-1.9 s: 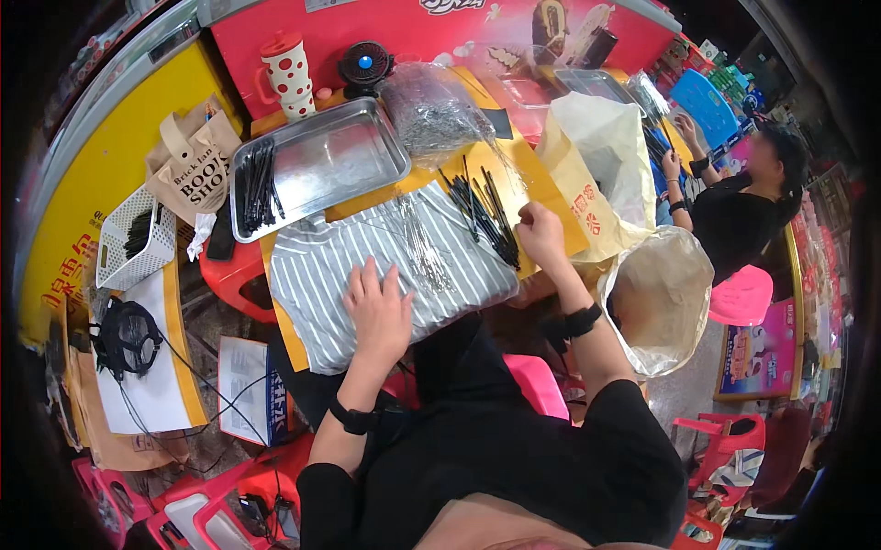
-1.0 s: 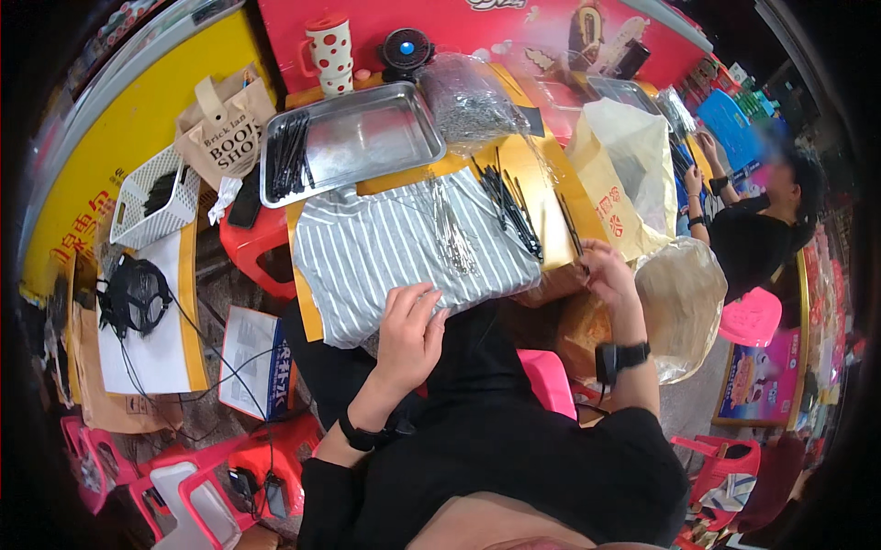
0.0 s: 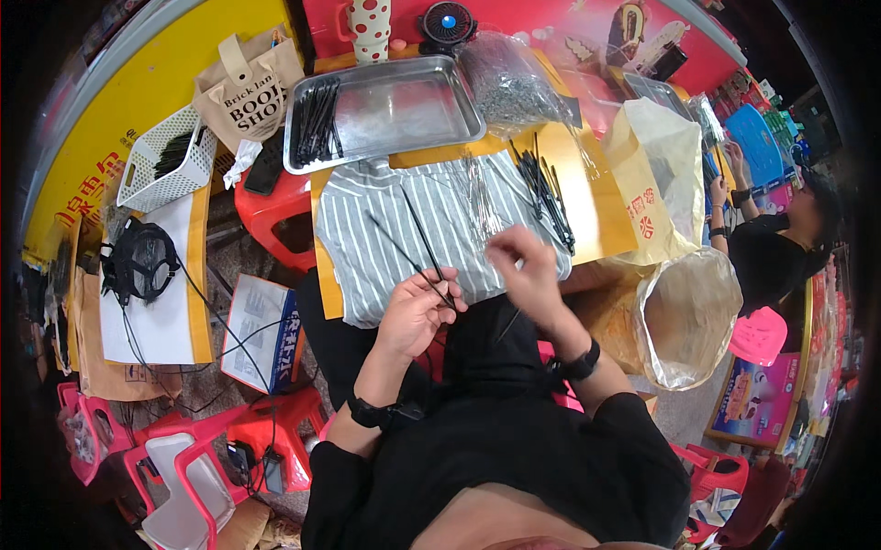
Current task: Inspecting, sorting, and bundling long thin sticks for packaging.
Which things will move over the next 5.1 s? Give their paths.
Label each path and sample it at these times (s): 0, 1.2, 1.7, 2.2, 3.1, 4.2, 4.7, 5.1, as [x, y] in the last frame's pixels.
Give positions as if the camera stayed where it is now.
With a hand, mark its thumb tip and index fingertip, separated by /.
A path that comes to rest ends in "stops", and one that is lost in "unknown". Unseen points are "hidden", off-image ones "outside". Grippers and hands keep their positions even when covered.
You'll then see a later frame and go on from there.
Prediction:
black hinged stick: [425, 250] [439, 257] [438, 270] [435, 273] [437, 269] [465, 275] [430, 280] [423, 276]
thin silver wire: hidden [528, 226] [494, 244] [473, 262] [466, 275] [487, 266] [489, 273] [475, 271]
left hand: [441, 288]/[453, 275] [446, 305]/[456, 275] [441, 304]/[446, 267] [441, 304]/[446, 267] [456, 309]/[450, 273] [457, 317]/[454, 305] [454, 322]/[436, 316] [447, 295]/[459, 294]
right hand: [490, 255]/[493, 244] [526, 218]/[525, 211] [488, 256]/[491, 244] [485, 255]/[488, 244] [483, 260]/[488, 250] [516, 242]/[503, 250] [512, 254]/[499, 259] [500, 248]/[488, 254]

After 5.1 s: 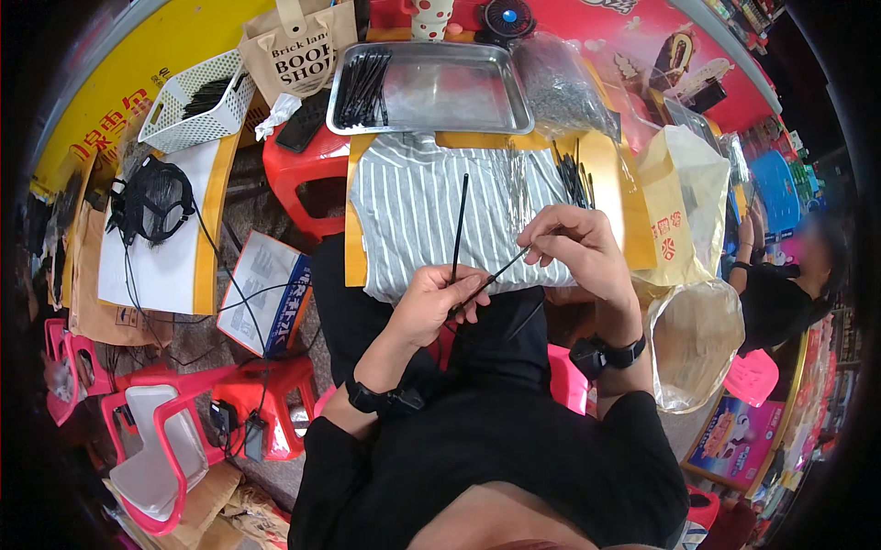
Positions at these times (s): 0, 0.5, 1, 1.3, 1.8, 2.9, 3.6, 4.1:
black hinged stick: [457, 256] [453, 248] [452, 245] [462, 244] [473, 243] [371, 71] hidden hidden
thin silver wire: [513, 258] [521, 236] [513, 234] [520, 240] [520, 241] hidden hidden hidden
left hand: [476, 279]/[487, 280] [473, 275]/[483, 270] [477, 276]/[485, 268] [479, 280]/[491, 275] [484, 279]/[493, 276] [357, 87]/[356, 82] [397, 190]/[400, 175] [480, 250]/[483, 236]
right hand: [541, 240]/[529, 243] [515, 236]/[513, 227] [510, 247]/[532, 214] [512, 247]/[535, 204] [506, 248]/[528, 207] [520, 257]/[529, 227] [597, 239]/[601, 228] [607, 241]/[609, 224]

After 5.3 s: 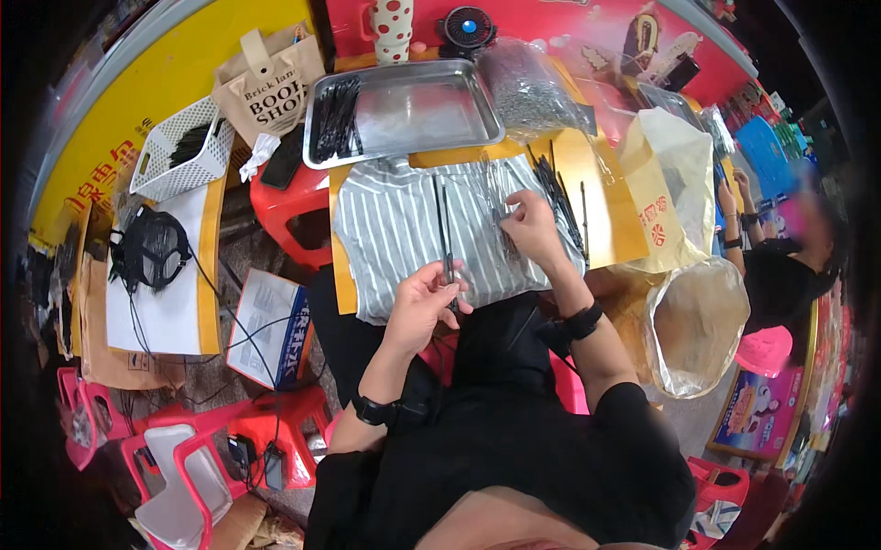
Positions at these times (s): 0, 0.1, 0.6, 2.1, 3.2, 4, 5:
black hinged stick: [445, 236] [443, 237] [461, 241] [432, 264] [430, 263] [441, 260] [459, 253]
thin silver wire: hidden [500, 208] [504, 214] [468, 277] [472, 272] [482, 261] [486, 246]
left hand: [453, 284]/[459, 264] [453, 283]/[455, 258] [463, 292]/[467, 263] [461, 315]/[457, 262] [459, 313]/[457, 263] [444, 304]/[447, 278] [451, 290]/[457, 285]
right hand: [506, 222]/[509, 202] [503, 221]/[504, 207] [508, 225]/[505, 224] [484, 248]/[482, 242] [481, 250]/[478, 244] [516, 233]/[506, 243] [513, 221]/[502, 226]

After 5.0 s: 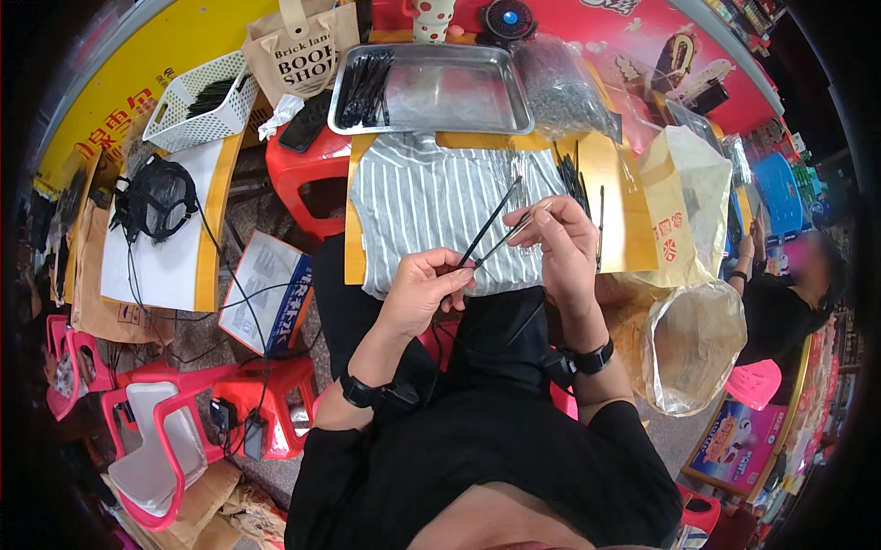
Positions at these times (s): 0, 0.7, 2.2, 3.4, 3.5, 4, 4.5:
black hinged stick: [482, 236] [493, 237] [367, 76] hidden hidden hidden hidden
black hinged stick: [602, 225] [602, 225] [602, 225] [631, 251] [624, 249] [470, 223] [477, 228]
left hand: [467, 273]/[473, 269] [473, 278]/[479, 268] [355, 93]/[355, 77] [544, 290]/[548, 283] [551, 292]/[555, 285] [477, 270]/[493, 263] [479, 280]/[496, 259]
right hand: [541, 213]/[529, 216] [492, 260]/[491, 256] [532, 253]/[532, 249] [609, 282]/[622, 270] [592, 285]/[609, 272] [499, 272]/[504, 250] [535, 199]/[541, 179]

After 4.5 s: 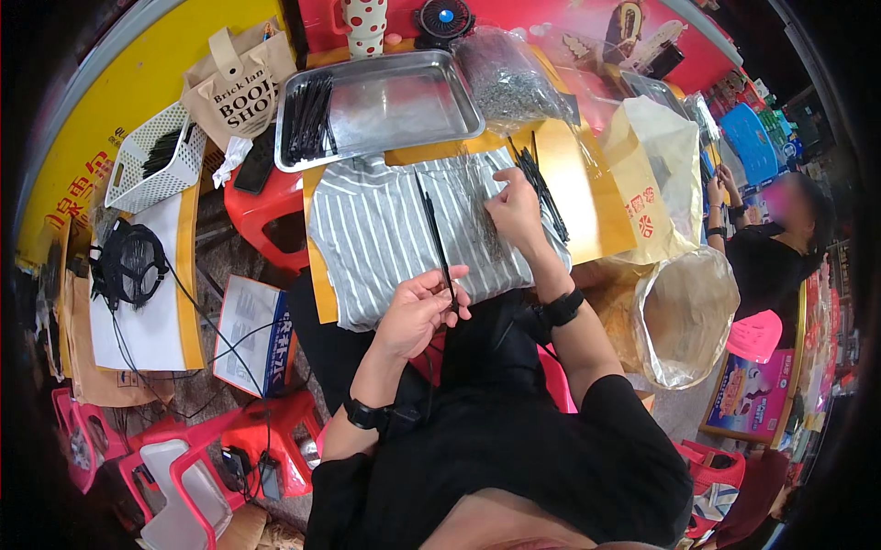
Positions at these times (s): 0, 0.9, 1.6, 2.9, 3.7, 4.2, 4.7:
black hinged stick: [439, 245] [451, 256] [453, 264] [453, 262] [458, 257] [450, 256] [452, 251]
thin silver wire: [487, 199] [516, 211] [479, 274] [476, 273] [483, 263] [473, 256] [477, 252]
left hand: [451, 296]/[465, 272] [456, 299]/[470, 274] [460, 304]/[471, 273] [459, 307]/[468, 277] [452, 300]/[456, 297] [445, 297]/[452, 289] [448, 295]/[453, 288]
right hand: [496, 200]/[500, 178] [520, 208]/[521, 202] [485, 261]/[482, 258] [489, 260]/[488, 258] [503, 233]/[496, 244] [496, 230]/[485, 236] [459, 280]/[461, 264]

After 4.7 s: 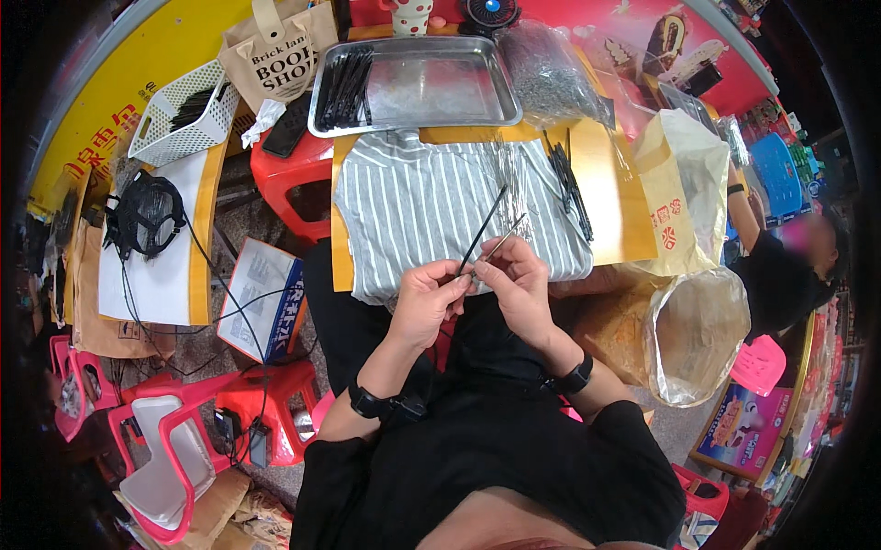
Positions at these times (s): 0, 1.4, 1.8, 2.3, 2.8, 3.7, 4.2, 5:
black hinged stick: hidden hidden [557, 176] [567, 229] [468, 225] [465, 234] [472, 235] [479, 239]
left hand: [469, 278]/[475, 271] [420, 210]/[427, 186] [491, 276]/[498, 264] [494, 276]/[501, 267] [482, 268]/[485, 269] [475, 280]/[484, 250] [478, 287]/[488, 254] [482, 288]/[490, 258]
right hand: [483, 264]/[487, 248] [558, 202]/[566, 187] [563, 200]/[567, 188] [564, 238]/[567, 217] [497, 280]/[505, 264] [532, 205]/[535, 187] [526, 201]/[535, 177] [530, 206]/[533, 203]

